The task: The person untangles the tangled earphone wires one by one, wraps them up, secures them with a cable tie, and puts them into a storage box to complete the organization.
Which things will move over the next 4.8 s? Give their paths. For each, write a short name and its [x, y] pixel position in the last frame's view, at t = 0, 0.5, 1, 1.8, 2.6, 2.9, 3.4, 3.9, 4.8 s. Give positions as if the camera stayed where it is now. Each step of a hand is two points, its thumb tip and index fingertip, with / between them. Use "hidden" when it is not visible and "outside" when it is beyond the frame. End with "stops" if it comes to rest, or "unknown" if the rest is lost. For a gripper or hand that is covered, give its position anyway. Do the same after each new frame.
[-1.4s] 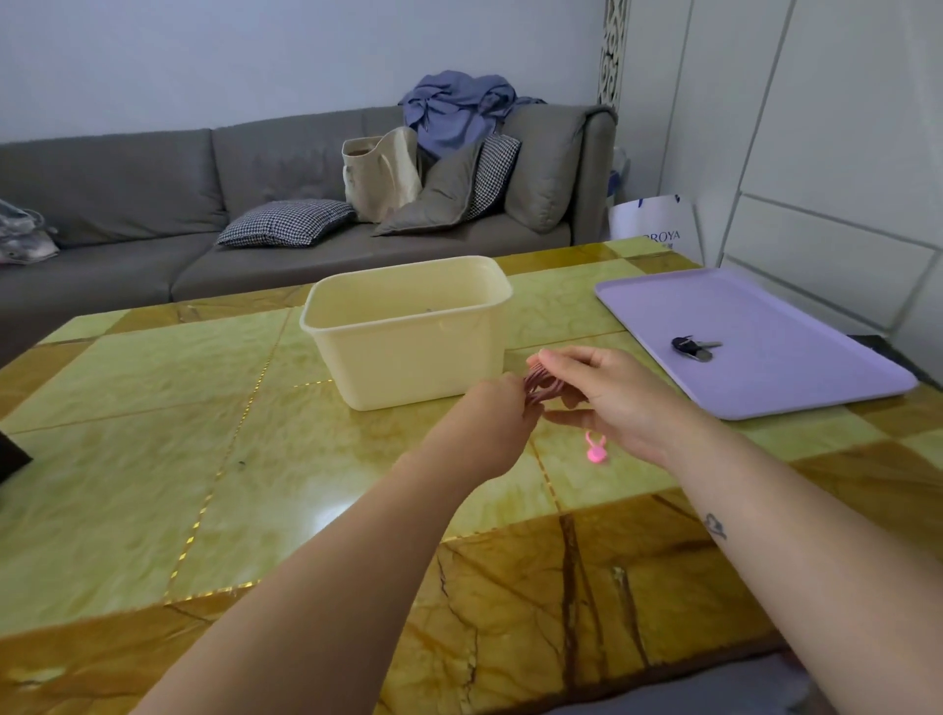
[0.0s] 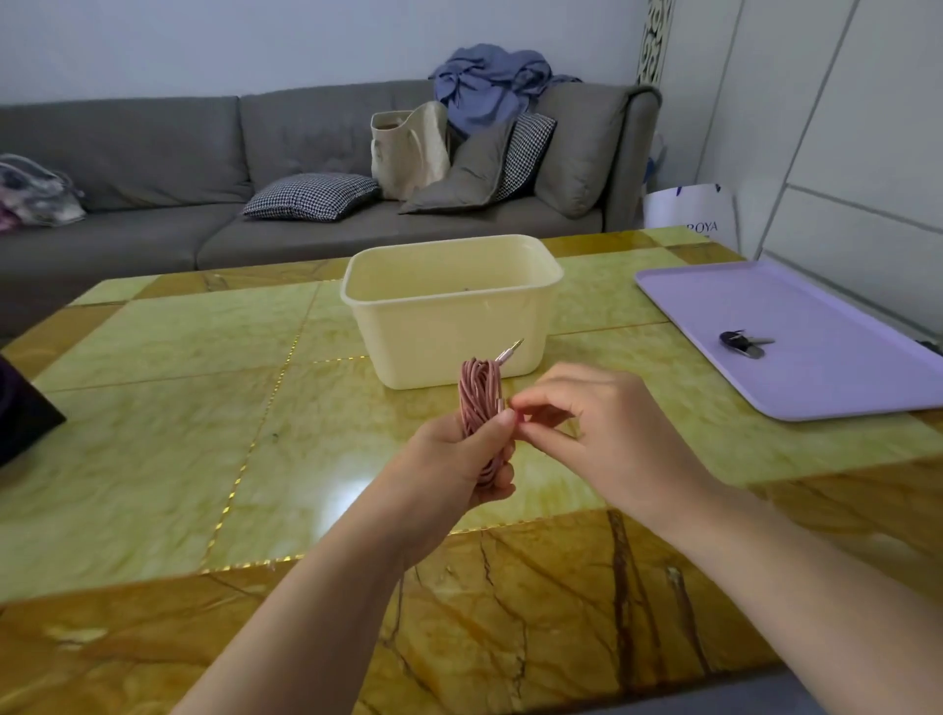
coiled pink audio cable: [480, 413] [469, 394] [457, 401] [487, 439] [465, 404] [491, 405] [546, 526] [516, 514] [505, 487]
bright pink cable tie: [520, 417] [514, 389] [519, 416] [449, 424] [456, 397] [481, 411] [515, 480] [500, 475] [488, 439]
left hand: [512, 408]/[519, 436] [518, 396]/[521, 412] [494, 411]/[504, 425] [489, 452]/[493, 481] [454, 378]/[495, 383] [474, 372]/[528, 388] [548, 493]/[537, 499] [531, 491]/[493, 476] [508, 451]/[494, 457]
right hand: [514, 426]/[500, 401] [524, 374]/[509, 366] [535, 365]/[533, 409] [477, 424]/[457, 427] [497, 399]/[486, 394] [517, 418]/[495, 415] [522, 475]/[520, 458] [509, 479]/[504, 470] [489, 448]/[486, 432]

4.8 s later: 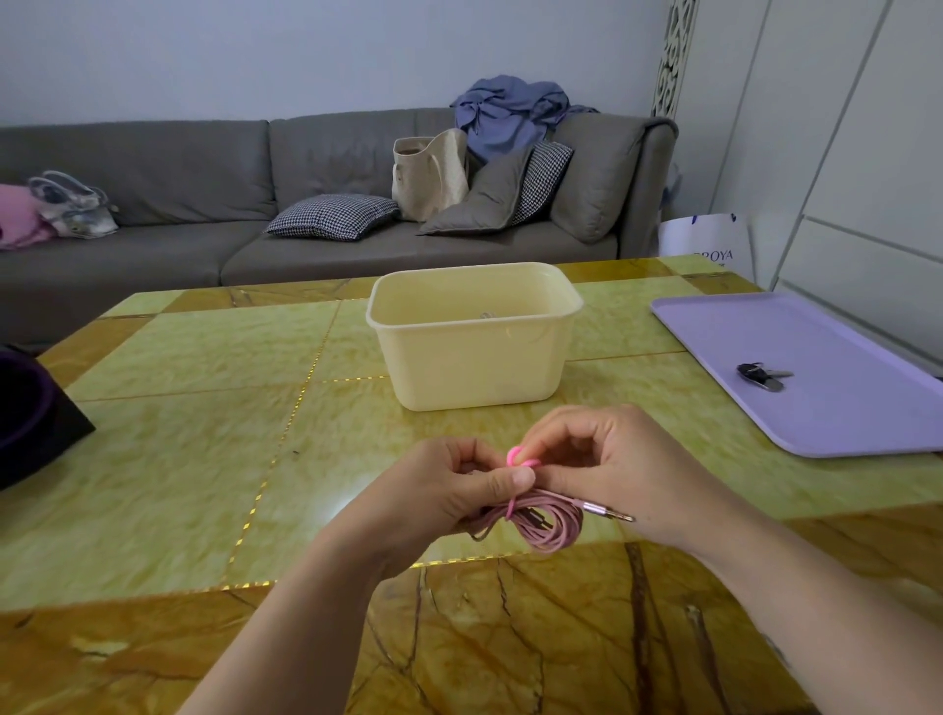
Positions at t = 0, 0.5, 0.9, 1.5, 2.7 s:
coiled pink audio cable: [530, 517] [520, 446] [521, 441] [500, 422] [446, 321]
bright pink cable tie: [519, 472] [540, 417] [540, 421] [516, 420] [467, 321]
left hand: [534, 482]/[518, 486] [520, 420]/[552, 438] [524, 434]/[543, 425] [507, 426]/[495, 392] [412, 332]/[422, 326]
right hand: [515, 478]/[513, 463] [534, 431]/[538, 419] [533, 433]/[545, 416] [530, 424]/[530, 387] [466, 319]/[459, 325]

